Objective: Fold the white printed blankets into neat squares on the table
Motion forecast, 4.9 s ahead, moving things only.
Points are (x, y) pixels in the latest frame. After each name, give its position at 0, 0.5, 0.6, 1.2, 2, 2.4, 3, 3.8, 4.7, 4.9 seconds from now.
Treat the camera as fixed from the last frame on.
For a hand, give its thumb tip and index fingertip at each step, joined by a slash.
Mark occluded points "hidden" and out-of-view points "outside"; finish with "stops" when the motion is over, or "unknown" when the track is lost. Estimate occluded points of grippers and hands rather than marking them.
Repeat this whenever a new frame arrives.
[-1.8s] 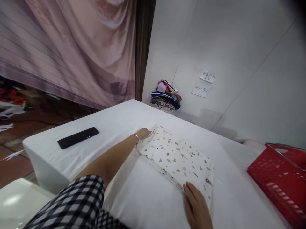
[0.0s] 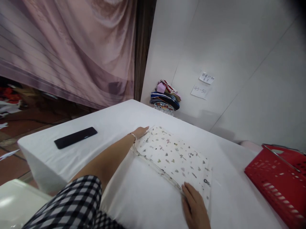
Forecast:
white printed blanket: (175, 160) (174, 159) (174, 158) (173, 159) (171, 153) (171, 153) (175, 160) (177, 163) (173, 162) (173, 162)
left hand: (149, 128)/(145, 133) (145, 137)/(141, 136) (144, 138)/(140, 135) (143, 140)/(141, 137) (154, 150)/(153, 140) (154, 149)/(153, 141) (154, 151)/(153, 142) (164, 136)/(162, 130) stops
right hand: (183, 200)/(183, 187) (184, 201)/(183, 187) (184, 201)/(183, 187) (185, 201)/(183, 188) (200, 183)/(196, 176) (210, 160)/(211, 164) (210, 158)/(214, 157) (193, 158)/(198, 154) (173, 143)/(175, 138) (173, 144)/(176, 140)

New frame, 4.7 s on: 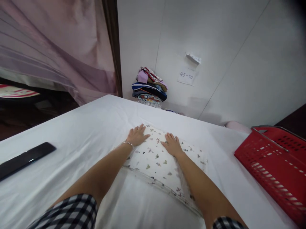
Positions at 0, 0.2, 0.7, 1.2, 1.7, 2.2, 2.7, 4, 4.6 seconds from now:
white printed blanket: (164, 162) (164, 162) (167, 159) (166, 158) (165, 162) (164, 166) (163, 162) (158, 159) (157, 160)
left hand: (149, 135)/(146, 127) (149, 135)/(146, 127) (149, 133)/(146, 126) (140, 155)/(140, 144) (135, 159)/(136, 150) (138, 172)/(140, 160) (143, 179)/(146, 176) (117, 158)/(116, 154) (116, 156)/(114, 151)
right hand: (162, 141)/(164, 134) (162, 142)/(165, 136) (166, 174)/(167, 160) (165, 187)/(166, 170) (166, 192)/(165, 176) (164, 197)/(163, 179) (167, 194)/(163, 180) (196, 195)/(196, 181) (210, 199)/(211, 206)

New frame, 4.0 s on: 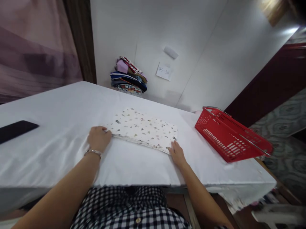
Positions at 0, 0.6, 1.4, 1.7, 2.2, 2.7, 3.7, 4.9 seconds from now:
white printed blanket: (143, 129) (143, 129) (143, 129) (143, 130) (146, 132) (148, 135) (150, 135) (136, 137)
left hand: (108, 131)/(106, 129) (107, 130)/(105, 127) (110, 130)/(108, 128) (110, 128)/(104, 125) (108, 130)/(104, 126) (110, 135)/(109, 127) (123, 134)/(120, 127) (116, 131)/(119, 132)
right hand: (170, 147)/(170, 142) (178, 147)/(178, 152) (175, 150)/(178, 154) (175, 150)/(177, 154) (177, 148)/(179, 148) (175, 148)/(175, 141) (142, 131)/(143, 126) (121, 117)/(126, 120)

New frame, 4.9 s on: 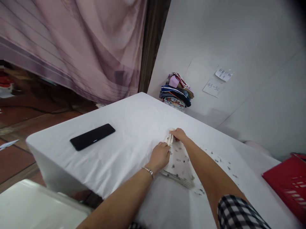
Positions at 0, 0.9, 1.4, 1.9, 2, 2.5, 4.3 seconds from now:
white printed blanket: (185, 164) (185, 163) (185, 161) (184, 160) (184, 160) (184, 161) (197, 162)
left hand: (169, 152)/(171, 153) (165, 146)/(164, 150) (170, 148)/(165, 151) (168, 150)/(165, 151) (169, 149)/(165, 151) (165, 147)/(164, 150) (173, 147)/(163, 145)
right hand: (170, 132)/(173, 136) (170, 130)/(171, 134) (173, 126)/(174, 130) (170, 125)/(172, 126) (171, 125)/(172, 128) (173, 126)/(172, 127) (239, 198)/(237, 187)

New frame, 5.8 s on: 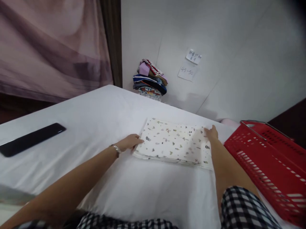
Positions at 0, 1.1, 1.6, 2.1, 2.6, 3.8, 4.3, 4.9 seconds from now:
white printed blanket: (175, 141) (177, 147) stops
left hand: (143, 141)/(141, 140) (135, 158)/(137, 150) (135, 158)/(137, 151) (135, 158)/(137, 152) (135, 157)/(137, 152) (136, 157)/(136, 154) (136, 155)/(135, 155) (134, 157)/(135, 150)
right hand: (204, 127)/(210, 124) (140, 152)/(139, 152) (142, 154)/(141, 156) (139, 154)/(139, 153) (141, 155)/(140, 155) (142, 153)/(141, 154) (137, 158)/(139, 155) (144, 152)/(144, 153)

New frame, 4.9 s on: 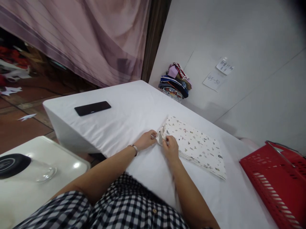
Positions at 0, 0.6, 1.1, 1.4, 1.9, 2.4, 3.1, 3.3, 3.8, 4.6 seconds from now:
left hand: (156, 141)/(157, 136) (158, 139)/(157, 136) (159, 137)/(159, 134) (159, 137)/(159, 133) (158, 138)/(154, 138) (160, 136)/(157, 136) (161, 138)/(159, 131) (162, 135)/(159, 131) (158, 136)/(156, 130) (157, 134)/(155, 131)
right hand: (165, 140)/(164, 141) (165, 140)/(164, 140) (163, 140)/(163, 139) (161, 140)/(162, 138) (167, 138)/(166, 137) (165, 138)/(164, 136) (162, 138)/(161, 137) (161, 140)/(159, 137) (168, 152)/(168, 143) (187, 158)/(184, 154)

